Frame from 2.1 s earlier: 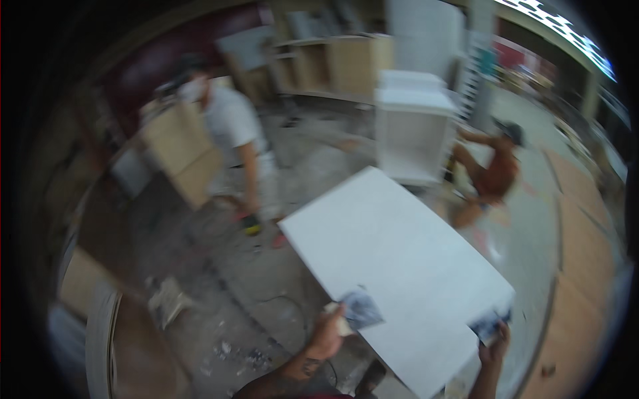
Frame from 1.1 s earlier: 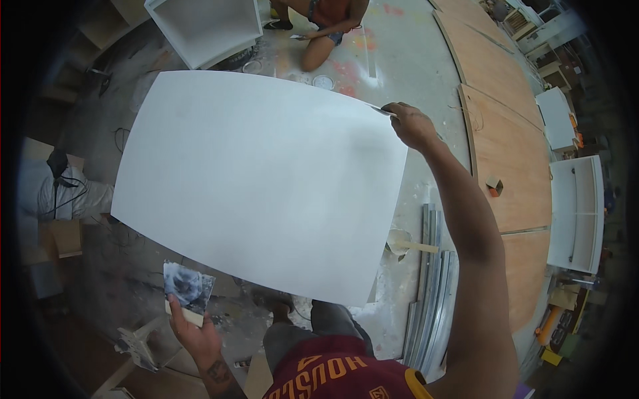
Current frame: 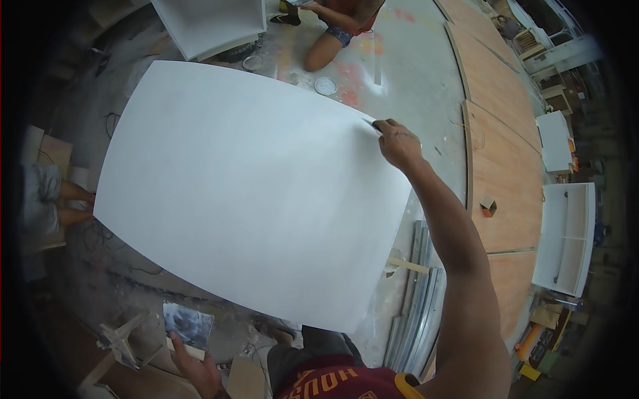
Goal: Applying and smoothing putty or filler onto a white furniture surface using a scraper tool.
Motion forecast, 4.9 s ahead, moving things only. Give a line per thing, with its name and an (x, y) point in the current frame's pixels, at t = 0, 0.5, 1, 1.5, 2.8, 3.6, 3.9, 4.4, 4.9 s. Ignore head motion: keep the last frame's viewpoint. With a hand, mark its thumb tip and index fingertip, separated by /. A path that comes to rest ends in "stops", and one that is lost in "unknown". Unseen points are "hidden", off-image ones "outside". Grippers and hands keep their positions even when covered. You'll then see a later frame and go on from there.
gray putty-smeared scraper: (188, 329) (188, 330) (185, 329) (184, 338) (243, 294) (210, 310) (232, 333) outside (187, 378)
dark steel scraper: (375, 126) (373, 131) (373, 119) (334, 192) (413, 125) (333, 280) (311, 335) outside (261, 355)
left hand: (189, 339)/(175, 330) (202, 340)/(172, 330) (193, 339)/(173, 326) (183, 345)/(175, 334) (214, 287)/(227, 271) (190, 310)/(197, 294) (205, 329)/(220, 315) outside/(180, 397) (170, 380)/(184, 373)
right hand: (385, 135)/(374, 126) (386, 140)/(377, 130) (382, 125)/(377, 115) (351, 200)/(341, 189) (417, 135)/(406, 121) (340, 289)/(331, 274) (312, 352)/(309, 325) (286, 391)/outside (276, 365)/(267, 346)

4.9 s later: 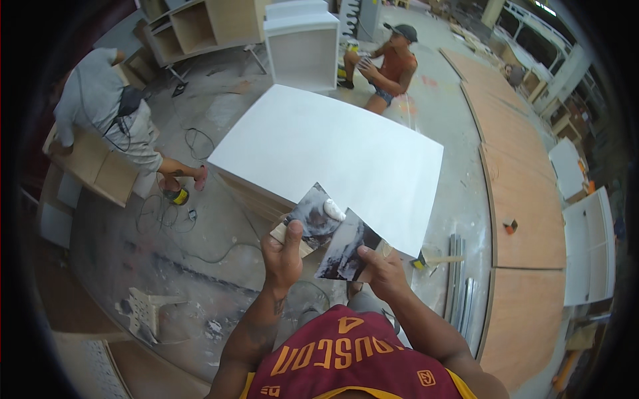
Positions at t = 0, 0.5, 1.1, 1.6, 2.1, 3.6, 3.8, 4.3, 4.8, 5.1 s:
gray putty-smeared scraper: (312, 218) (325, 224) (311, 225) (305, 229) (297, 234) (353, 188) (384, 170) (430, 144) (418, 171) (391, 203)
dark steel scraper: (350, 248) (437, 160) (435, 147) (431, 142) (423, 152) (375, 196) (396, 165) (429, 166) (438, 162) (443, 134)
left hand: (297, 218)/(306, 221) (318, 214)/(315, 224) (303, 212)/(295, 226) (295, 216)/(288, 228) (289, 221)/(279, 234) (345, 180)/(354, 173) (374, 159)/(380, 153) (430, 143)/(425, 141) (417, 165)/(414, 173) (385, 195)/(381, 206)
right hand: (360, 256)/(356, 239) (439, 167)/(437, 157) (440, 152)/(433, 145) (435, 147)/(429, 140) (430, 153)/(424, 148) (380, 214)/(370, 201) (401, 186)/(396, 166) (435, 166)/(426, 158) (444, 162)/(439, 159) (449, 140)/(444, 131)

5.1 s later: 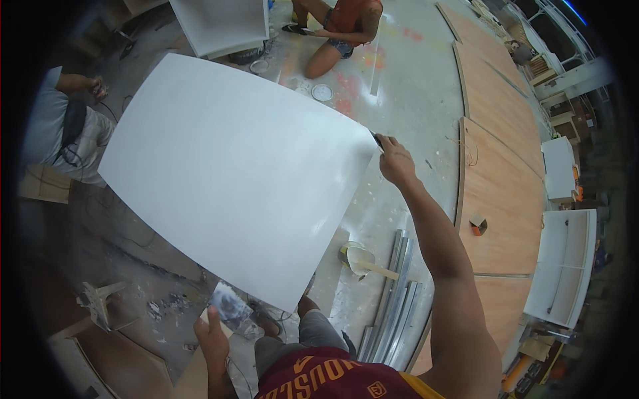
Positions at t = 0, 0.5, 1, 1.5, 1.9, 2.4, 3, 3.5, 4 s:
gray putty-smeared scraper: (228, 308) (217, 306) (214, 309) (210, 311) (207, 312) (228, 316) (205, 350) (248, 284) (242, 287)
dark steel scraper: (377, 141) (375, 136) (369, 136) (361, 133) (328, 208) (289, 302) (269, 316) (280, 287) (386, 144)
left hand: (211, 306)/(216, 309) (202, 308)/(200, 311) (197, 309)/(199, 311) (192, 311)/(199, 313) (188, 313)/(198, 312) (214, 311)/(223, 310) (180, 341)/(193, 325) (249, 287)/(252, 266) (231, 282)/(236, 290)
right hand: (386, 154)/(381, 135) (381, 147)/(373, 133) (376, 147)/(370, 132) (371, 140)/(363, 128) (340, 214)/(329, 201) (291, 309)/(281, 291) (288, 329)/(259, 324) (290, 291)/(283, 261) (392, 156)/(388, 135)

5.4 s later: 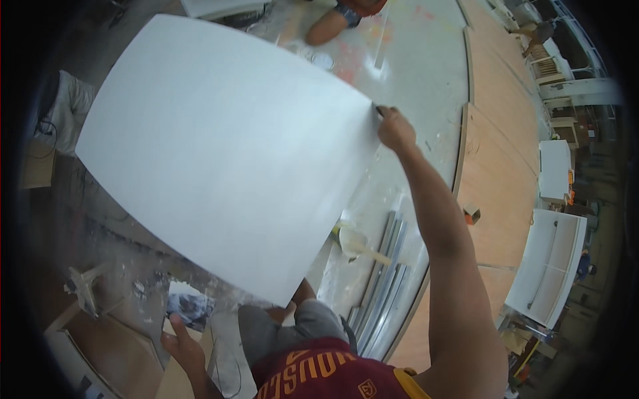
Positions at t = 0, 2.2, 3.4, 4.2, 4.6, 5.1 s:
gray putty-smeared scraper: (188, 308) (188, 254) (163, 323) (204, 332) (321, 364) (458, 328)
dark steel scraper: (379, 111) (358, 120) (200, 305) (260, 347) (375, 337) (458, 299)
left hand: (175, 315)/(175, 314) (164, 254)/(172, 240) (170, 331)/(169, 315) (193, 333)/(202, 322) (303, 370)/(317, 354) (467, 328)/(456, 321)
right hand: (386, 118)/(380, 107) (361, 125)/(360, 118) (204, 308)/(200, 287) (256, 352)/(250, 335) (363, 350)/(363, 330) (450, 315)/(447, 294)

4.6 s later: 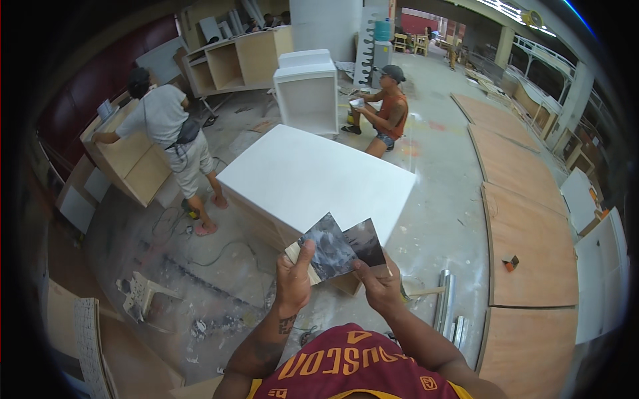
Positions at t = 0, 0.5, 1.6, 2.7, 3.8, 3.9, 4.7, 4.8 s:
gray putty-smeared scraper: (323, 249) (443, 246) (273, 268) (205, 327) (249, 292) (252, 287) (293, 309) (306, 312)
dark steel scraper: (365, 248) (453, 254) (305, 255) (225, 304) (293, 261) (299, 260) (348, 271) (365, 272)
left hand: (308, 239)/(319, 236) (445, 237)/(441, 246) (278, 267)/(278, 258) (188, 328)/(196, 327) (233, 289)/(242, 285) (236, 283)/(246, 278) (273, 308)/(280, 299) (285, 310)/(292, 302)
right hand: (358, 259)/(357, 246) (449, 264)/(440, 251) (309, 254)/(304, 243) (247, 308)/(217, 310) (300, 264)/(302, 248) (305, 265)/(308, 246) (352, 282)/(353, 257) (369, 284)/(369, 261)

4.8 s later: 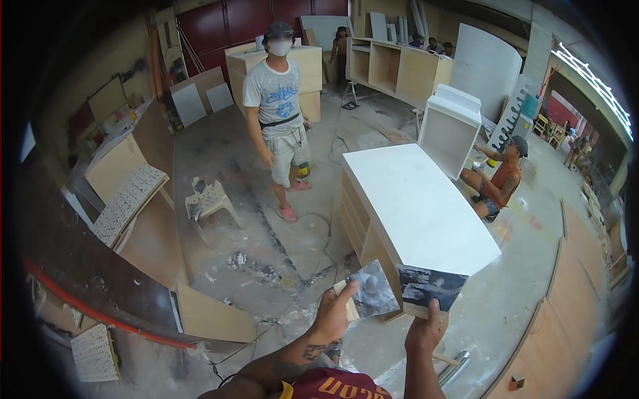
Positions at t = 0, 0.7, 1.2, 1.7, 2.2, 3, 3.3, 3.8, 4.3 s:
gray putty-smeared scraper: (367, 292) (408, 346) (436, 357) (439, 337) (434, 334) (438, 361) (447, 365) (460, 380) outside
dark steel scraper: (430, 290) (449, 355) (458, 373) (465, 361) (460, 353) (456, 377) (464, 382) outside outside
left hand: (354, 280)/(363, 278) (401, 338)/(410, 338) (440, 345)/(444, 345) (439, 327)/(443, 327) (434, 323)/(432, 330) (444, 350)/(427, 357) (456, 353)/(440, 363) (466, 376)/(453, 380) (482, 398)/outside
right hand: (428, 300)/(437, 285) (433, 364)/(438, 352) (443, 373)/(454, 357) (449, 362)/(461, 345) (445, 358)/(452, 345) (435, 379)/(440, 367) (448, 386)/(450, 375) outside/(472, 394) outside

